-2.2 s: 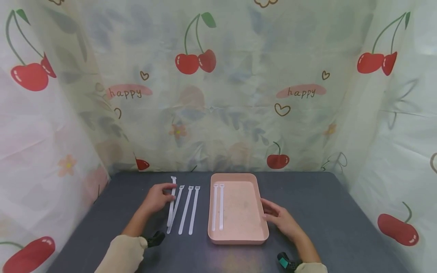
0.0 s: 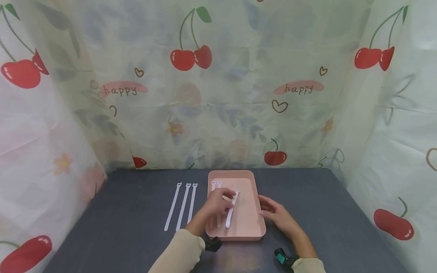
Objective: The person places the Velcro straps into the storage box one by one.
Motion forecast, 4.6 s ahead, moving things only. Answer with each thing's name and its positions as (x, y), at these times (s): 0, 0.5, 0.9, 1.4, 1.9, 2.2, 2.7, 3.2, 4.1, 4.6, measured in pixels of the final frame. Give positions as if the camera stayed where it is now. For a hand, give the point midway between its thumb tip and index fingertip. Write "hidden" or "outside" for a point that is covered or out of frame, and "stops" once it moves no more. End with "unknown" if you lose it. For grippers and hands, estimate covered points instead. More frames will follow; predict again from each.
white Velcro strap: (232, 209) (234, 210) (235, 212) (239, 208) (244, 205) (247, 204) (251, 204) stops
left hand: (234, 198) (234, 203) (233, 207) (237, 207) (243, 203) (245, 201) (250, 202) (251, 202) (234, 190) (225, 189)

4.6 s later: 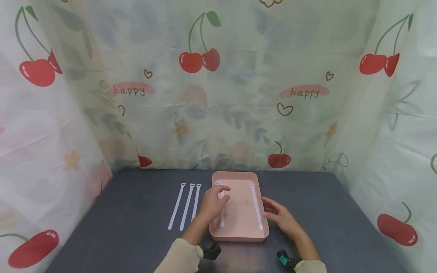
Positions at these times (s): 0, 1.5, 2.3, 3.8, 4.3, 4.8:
white Velcro strap: (177, 206) (177, 205) (178, 209) (181, 203) (191, 200) (206, 201)
left hand: (229, 190) (184, 197) (182, 198) (187, 189) (198, 186) (211, 186)

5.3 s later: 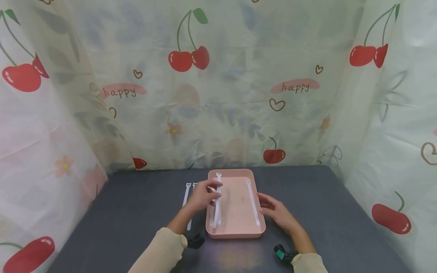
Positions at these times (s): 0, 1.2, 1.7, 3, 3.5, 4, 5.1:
white Velcro strap: (218, 201) (232, 205) (232, 205) (238, 205) (243, 203) stops
left hand: (222, 188) (234, 193) (235, 196) (239, 196) (243, 194) (246, 195) (226, 193)

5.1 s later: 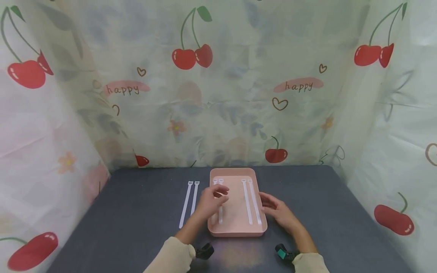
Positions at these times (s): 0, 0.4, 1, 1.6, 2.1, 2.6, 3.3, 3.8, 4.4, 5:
left hand: (228, 191) (221, 195) (211, 196) (199, 193) (191, 195) (189, 196) (187, 197) (185, 196) (184, 191) (186, 188)

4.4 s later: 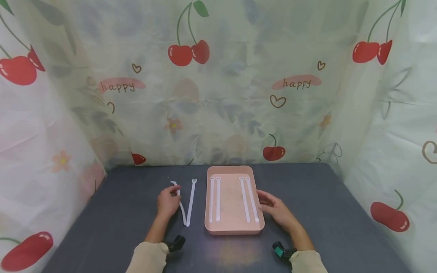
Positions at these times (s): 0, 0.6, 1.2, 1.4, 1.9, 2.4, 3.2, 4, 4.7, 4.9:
white Velcro strap: (181, 203) (181, 201) (185, 199) (187, 197) (200, 193) (216, 192) (232, 197) (233, 201) stops
left hand: (181, 190) (183, 186) (186, 184) (189, 182) (201, 180) (217, 179) (234, 186) (235, 191) stops

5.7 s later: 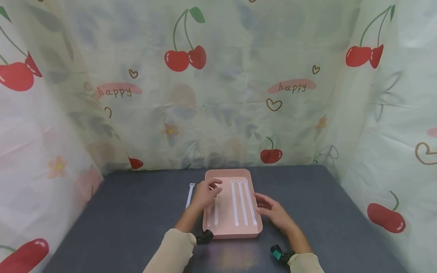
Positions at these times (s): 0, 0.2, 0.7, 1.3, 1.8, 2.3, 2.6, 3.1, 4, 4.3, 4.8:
white Velcro strap: (189, 199) (189, 199) (187, 208) (185, 208) (182, 209) (181, 209) (181, 211) (182, 210) (193, 201) (204, 195) (222, 203)
left hand: (222, 184) (212, 185) (196, 194) (187, 201) (186, 201) (186, 204) (186, 206) (188, 201) (198, 187) (208, 182) (224, 187)

